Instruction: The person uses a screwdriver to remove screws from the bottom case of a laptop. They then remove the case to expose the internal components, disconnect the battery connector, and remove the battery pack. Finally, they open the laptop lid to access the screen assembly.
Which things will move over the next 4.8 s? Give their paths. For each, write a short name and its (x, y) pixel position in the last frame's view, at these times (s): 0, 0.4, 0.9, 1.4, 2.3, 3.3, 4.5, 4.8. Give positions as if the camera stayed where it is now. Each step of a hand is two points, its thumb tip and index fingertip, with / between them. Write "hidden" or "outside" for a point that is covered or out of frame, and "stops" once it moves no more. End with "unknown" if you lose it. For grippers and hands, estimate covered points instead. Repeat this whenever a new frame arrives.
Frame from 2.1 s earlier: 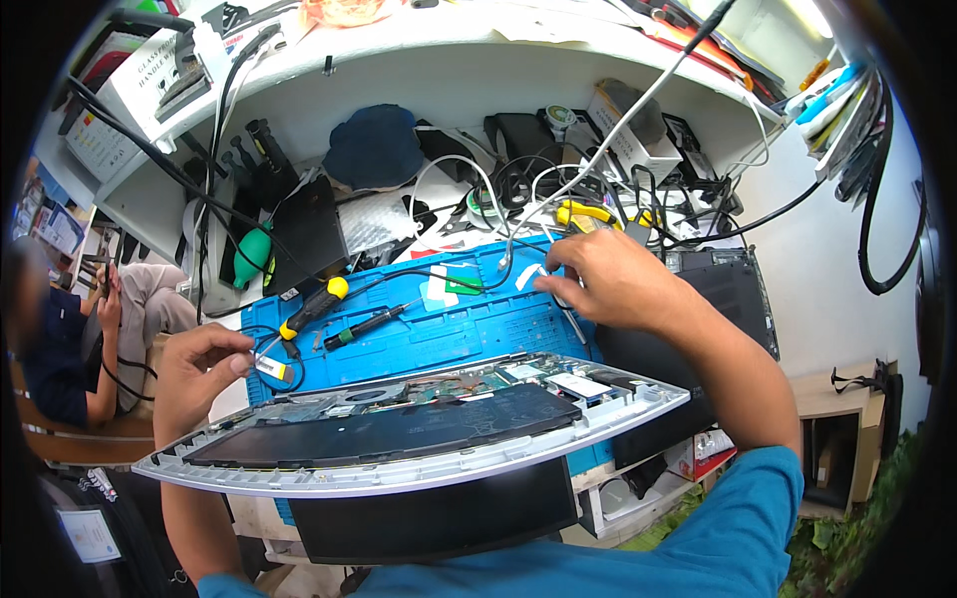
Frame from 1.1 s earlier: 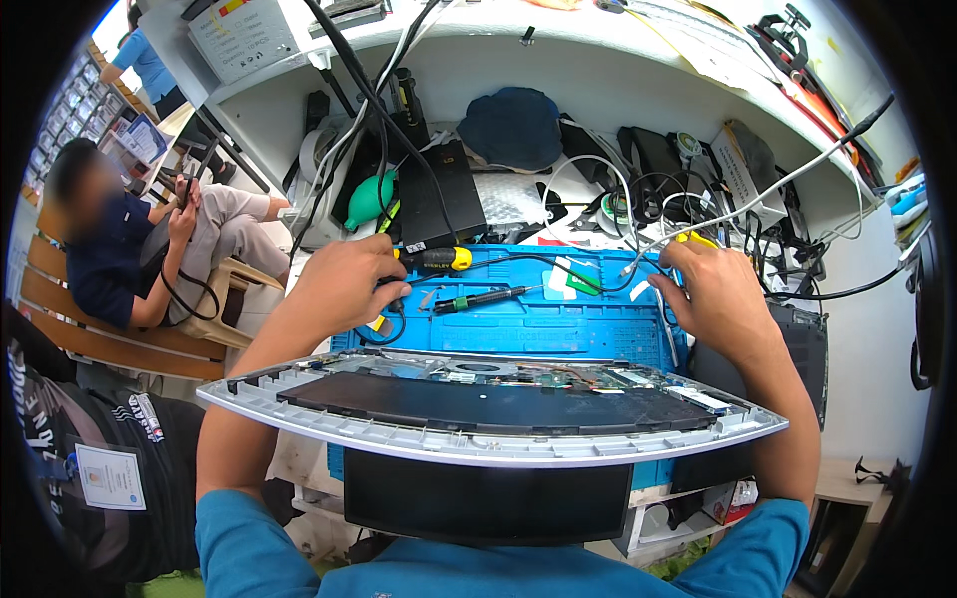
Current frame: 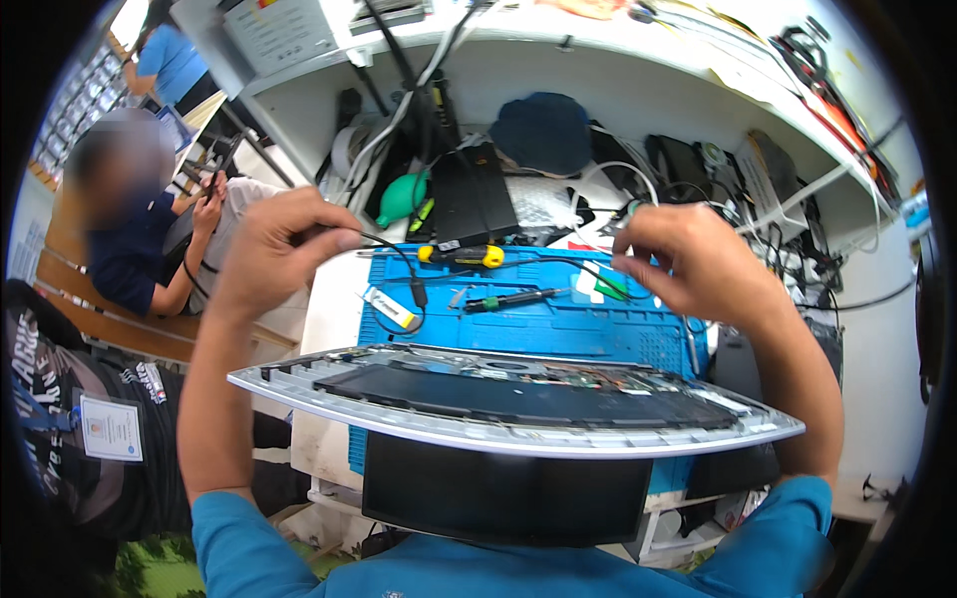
thin black cable: (414, 281) (541, 253) (748, 325) (763, 361) hidden hidden hidden hidden
left hand: (347, 238)/(351, 228) (453, 86)/(462, 91) (711, 218)/(706, 194) (745, 281)/(737, 269) (818, 249)/(871, 217) (260, 292)/(266, 280) (355, 332)/(350, 313) (361, 335)/(356, 315)
right hand: (627, 268)/(632, 256) (706, 220)/(685, 219) (764, 223)/(750, 212) (774, 285)/(768, 263) (682, 349)/(670, 355) (656, 341)/(651, 332) (691, 395)/(691, 380) (662, 420)/(663, 404)

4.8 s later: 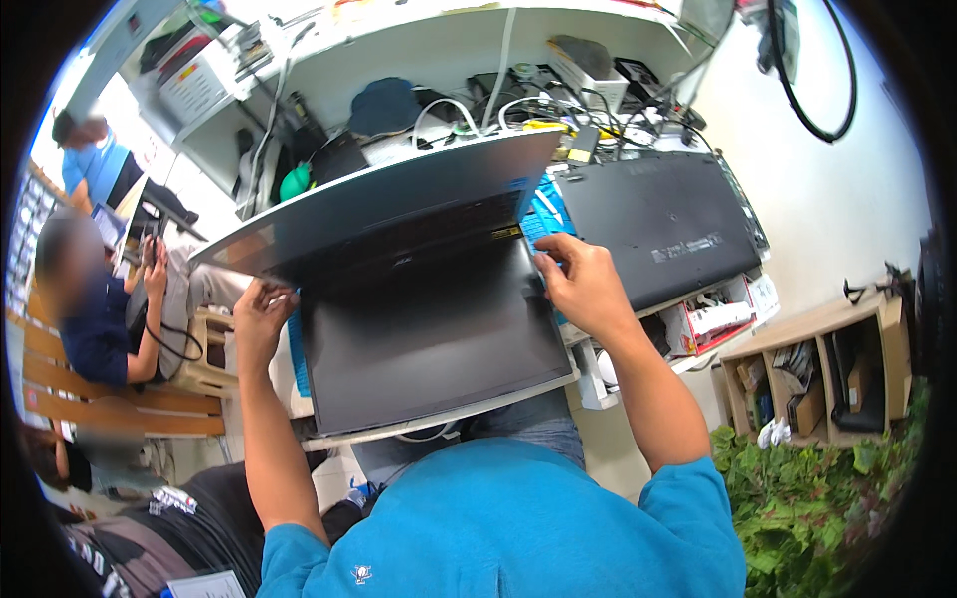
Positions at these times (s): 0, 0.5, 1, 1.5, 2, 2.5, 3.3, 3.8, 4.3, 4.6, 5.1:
silver laptop with exposed internals: (407, 277) (411, 278) (432, 281) (455, 287) (470, 296) (309, 302) (347, 306) (346, 312) stops
left hand: (294, 298)/(286, 283) (309, 338)/(296, 291) (304, 366)/(293, 308) (305, 383)/(290, 315) (300, 388)/(289, 321) (305, 387)/(288, 319) (289, 373)/(270, 308) stops
right hand: (542, 259)/(541, 250) (587, 291)/(591, 278) (592, 274)/(603, 277) (603, 257)/(618, 276) (614, 253)/(631, 280) (496, 229)/(509, 207) (381, 279)/(401, 260) (358, 317)/(387, 315) (391, 312)/(376, 321) stops

